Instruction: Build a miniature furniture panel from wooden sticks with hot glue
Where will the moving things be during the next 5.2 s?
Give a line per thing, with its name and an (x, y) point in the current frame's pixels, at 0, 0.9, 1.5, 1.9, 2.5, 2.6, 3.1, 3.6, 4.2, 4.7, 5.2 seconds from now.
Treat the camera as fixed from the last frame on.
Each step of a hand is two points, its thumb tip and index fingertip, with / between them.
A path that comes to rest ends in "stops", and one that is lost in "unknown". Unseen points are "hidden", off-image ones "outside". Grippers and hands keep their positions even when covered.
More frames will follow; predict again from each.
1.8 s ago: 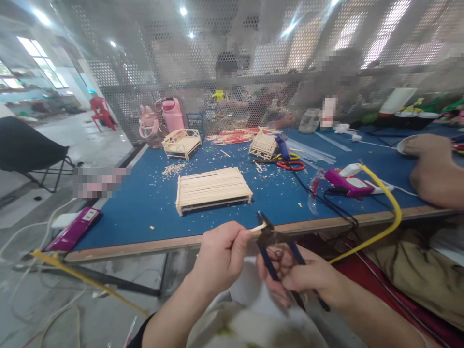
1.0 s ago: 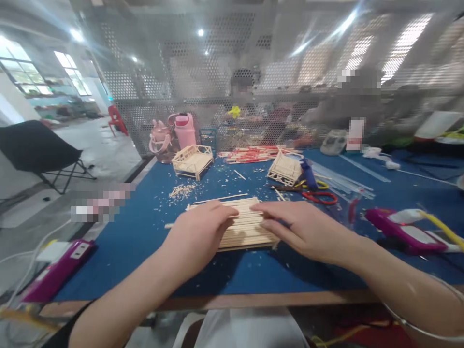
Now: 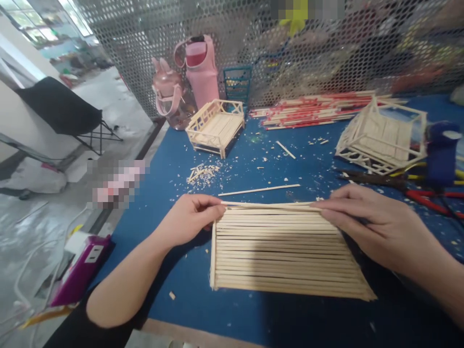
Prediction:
blue hot glue gun: (441, 153) (441, 153) (441, 153) (441, 153) (441, 153) (441, 153) (441, 153) (450, 146) (450, 155) outside (376, 163)
longer wooden stick: (270, 205) (268, 205) (267, 202) (268, 201) (270, 200) (269, 199) (268, 197) (258, 194) stops
left hand: (225, 209)/(229, 211) (220, 204)/(224, 206) (226, 206)/(223, 207) (227, 205)/(223, 206) (227, 205)/(222, 206) (229, 204)/(223, 206) (230, 200)/(224, 199) (216, 181)/(214, 177) (209, 190)/(209, 192) (212, 201)/(216, 200) (219, 216)/(226, 214)
right hand: (324, 206)/(309, 210) (320, 202)/(308, 208) (323, 199)/(310, 196) (325, 193)/(318, 199) (324, 194)/(316, 200) (331, 192)/(315, 195) (337, 195)/(316, 192) outside/(450, 135) outside outside (370, 202)/(373, 192)

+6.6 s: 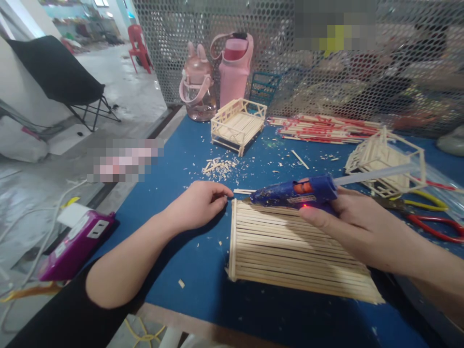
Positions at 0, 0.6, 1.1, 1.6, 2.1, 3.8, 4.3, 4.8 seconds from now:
blue hot glue gun: (301, 192) outside outside outside (420, 207) (385, 204) (392, 209) (345, 230)
left hand: (225, 200)/(232, 201) (233, 195)/(233, 197) (235, 193)/(232, 194) (235, 192)/(233, 194) (240, 202)/(239, 204) (238, 207)/(235, 207) unknown
right hand: (295, 205)/(304, 224) outside outside (456, 223)/outside (408, 218)/(383, 235) (375, 215)/(359, 231) (382, 217)/(374, 236) (354, 237)/(324, 221)

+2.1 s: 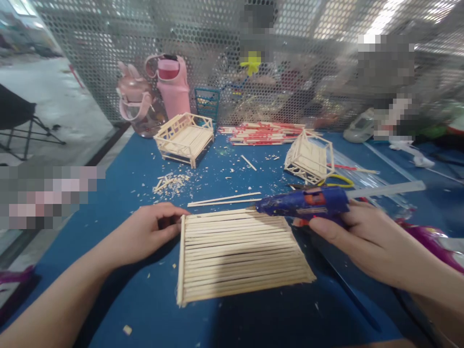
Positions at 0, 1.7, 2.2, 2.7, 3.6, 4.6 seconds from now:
blue hot glue gun: (308, 204) (292, 204) (298, 206) (267, 234) (248, 227) (304, 206)
right hand: (304, 214)/(301, 228) (287, 215)/(288, 228) (295, 214)/(300, 229) (275, 239)/(256, 228) (259, 244)/(236, 231) (311, 221)/(307, 228)

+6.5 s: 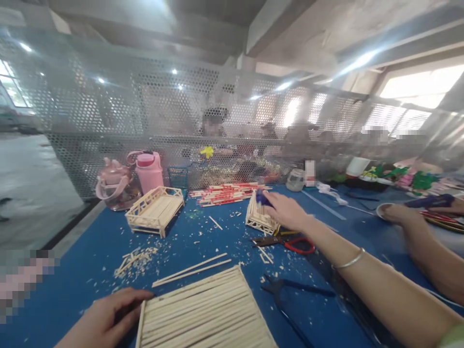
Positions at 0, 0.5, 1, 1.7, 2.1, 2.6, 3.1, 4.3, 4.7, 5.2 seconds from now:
blue hot glue gun: (264, 199) (277, 214) stops
longer wooden stick: (193, 273) (193, 273) (193, 273) (193, 273) (193, 273) (201, 275) (211, 241) (204, 288) stops
shorter wooden stick: (191, 268) (196, 266) (195, 273) (199, 246) (197, 258) (194, 269) stops
left hand: (149, 303)/(155, 302) (160, 272)/(160, 277) (152, 271)/(158, 272) (158, 265)/(157, 272) (153, 267)/(154, 272) (149, 274)/(153, 266) (148, 284)/(153, 278) (160, 300)/(158, 310) (161, 298)/(157, 310) (160, 291)/(155, 300)
right hand: (266, 204)/(262, 193) (238, 236)/(234, 237) (226, 263)/(226, 267) (231, 246)/(226, 248) (230, 258)/(228, 254) (232, 261)/(233, 263) (241, 243)/(242, 247) (241, 273)/(240, 281) (247, 268)/(244, 277) (249, 262)/(242, 265)

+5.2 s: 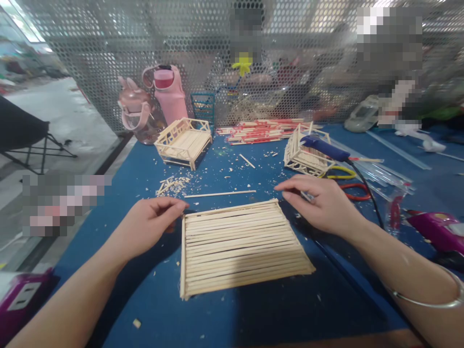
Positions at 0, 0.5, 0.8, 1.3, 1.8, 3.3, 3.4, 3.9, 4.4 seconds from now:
wooden stick panel: (241, 246) (241, 246) (241, 246) (241, 246) (241, 246) (241, 246) (245, 248) (258, 260) (255, 256)
left hand: (191, 206)/(188, 213) (171, 194)/(165, 202) (163, 190)/(166, 185) (173, 200)/(171, 190) (192, 222)/(188, 215) (175, 311)/(158, 287) (191, 322)/(156, 281) (189, 285)/(161, 237) (197, 215)/(176, 180)
right hand: (285, 192)/(275, 194) (293, 189)/(283, 192) (291, 201)/(276, 204) (289, 202)/(274, 203) (287, 204)/(270, 206) (288, 202)/(272, 203) (287, 207)/(270, 206) (302, 219)/(294, 225) (319, 250)/(312, 271)

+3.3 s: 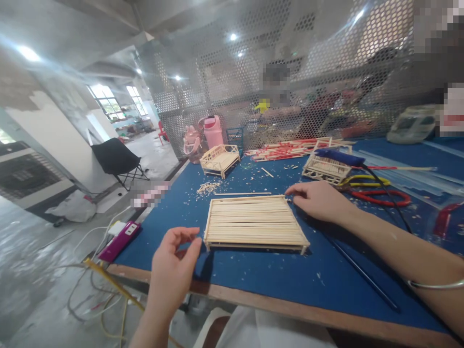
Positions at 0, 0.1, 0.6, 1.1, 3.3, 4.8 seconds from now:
wooden stick panel: (252, 221) (252, 222) (258, 226) (258, 225) (223, 219) (256, 216)
shorter wooden stick: (243, 193) (243, 193) (243, 193) (243, 193) (293, 308) (299, 321)
left hand: (200, 238)/(193, 229) (208, 249)/(192, 226) (210, 231)/(198, 205) (221, 198)/(211, 177) outside/(222, 313) (243, 256)/(226, 221)
right hand: (295, 196)/(283, 199) (294, 199)/(281, 201) (307, 208)/(300, 214) (314, 228)/(307, 246) outside (298, 314)/(294, 321)

